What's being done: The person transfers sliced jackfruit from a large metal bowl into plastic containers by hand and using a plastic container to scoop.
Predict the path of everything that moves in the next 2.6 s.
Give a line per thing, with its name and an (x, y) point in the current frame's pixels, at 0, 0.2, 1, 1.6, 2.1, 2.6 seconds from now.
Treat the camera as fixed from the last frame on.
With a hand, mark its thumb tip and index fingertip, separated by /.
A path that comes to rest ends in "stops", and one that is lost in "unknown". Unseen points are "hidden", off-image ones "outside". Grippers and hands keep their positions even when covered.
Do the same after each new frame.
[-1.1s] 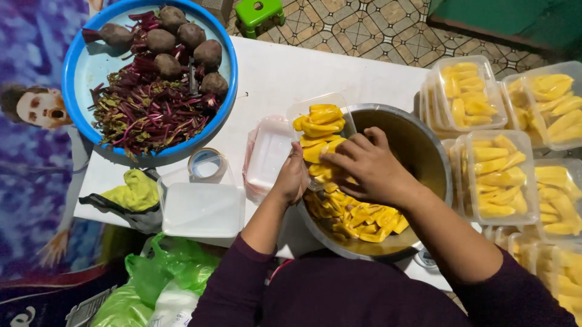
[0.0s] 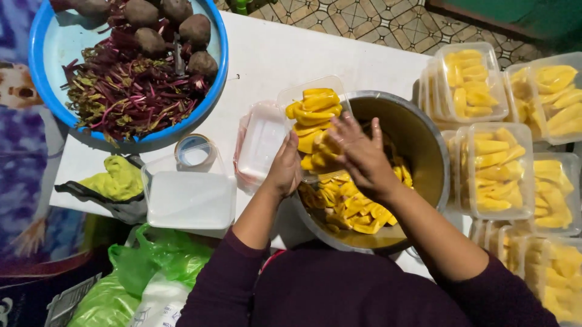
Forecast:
bunch of loose yellow jackfruit slices: (356, 205) (359, 201) (333, 205) (338, 186) (333, 199) (340, 199)
right hand: (345, 153)/(334, 128) (369, 156)/(372, 143) (332, 167)/(325, 182) (338, 161)/(345, 159) (318, 186)/(318, 185) (340, 180)/(338, 173)

